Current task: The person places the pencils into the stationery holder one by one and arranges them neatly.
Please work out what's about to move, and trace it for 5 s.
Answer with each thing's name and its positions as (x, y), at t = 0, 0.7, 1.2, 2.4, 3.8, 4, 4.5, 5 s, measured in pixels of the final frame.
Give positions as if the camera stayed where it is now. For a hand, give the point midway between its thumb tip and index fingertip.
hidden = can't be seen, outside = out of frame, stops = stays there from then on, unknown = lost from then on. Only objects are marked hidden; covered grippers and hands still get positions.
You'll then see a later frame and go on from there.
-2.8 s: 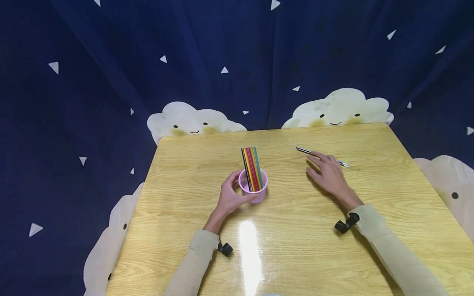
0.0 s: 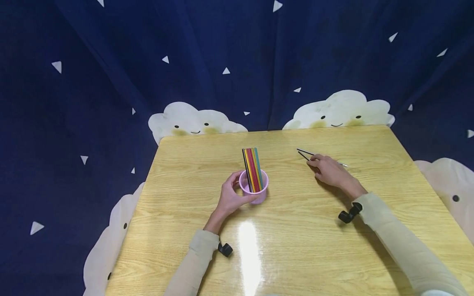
black and silver striped pencil: (317, 167) (317, 167) (317, 166) (305, 158) (269, 152) (265, 158) (263, 165) (261, 169)
right hand: (313, 167) (314, 167) (314, 166) (306, 158) (271, 157) (266, 161) (263, 168) (262, 170)

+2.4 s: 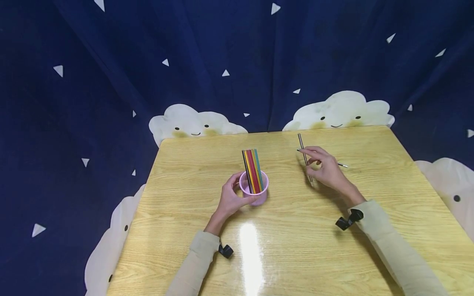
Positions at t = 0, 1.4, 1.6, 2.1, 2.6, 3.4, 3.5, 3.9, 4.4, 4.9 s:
black and silver striped pencil: (305, 159) (269, 153) (264, 159) (262, 166) (260, 170) stops
right hand: (306, 159) (270, 158) (266, 162) (263, 169) (262, 171) (269, 168) (273, 165) (292, 160) (310, 160) (313, 160)

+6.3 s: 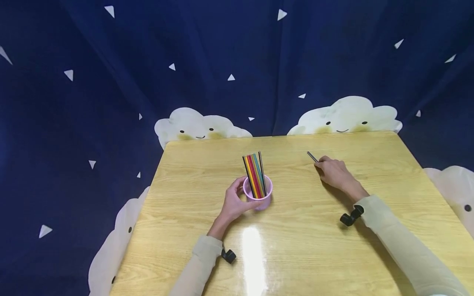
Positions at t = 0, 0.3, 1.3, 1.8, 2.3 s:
dark blue and silver striped pencil: (323, 168) (320, 167) (296, 153) (267, 164) (264, 174)
right hand: (319, 169) (318, 169) (299, 155) (271, 168) (268, 175)

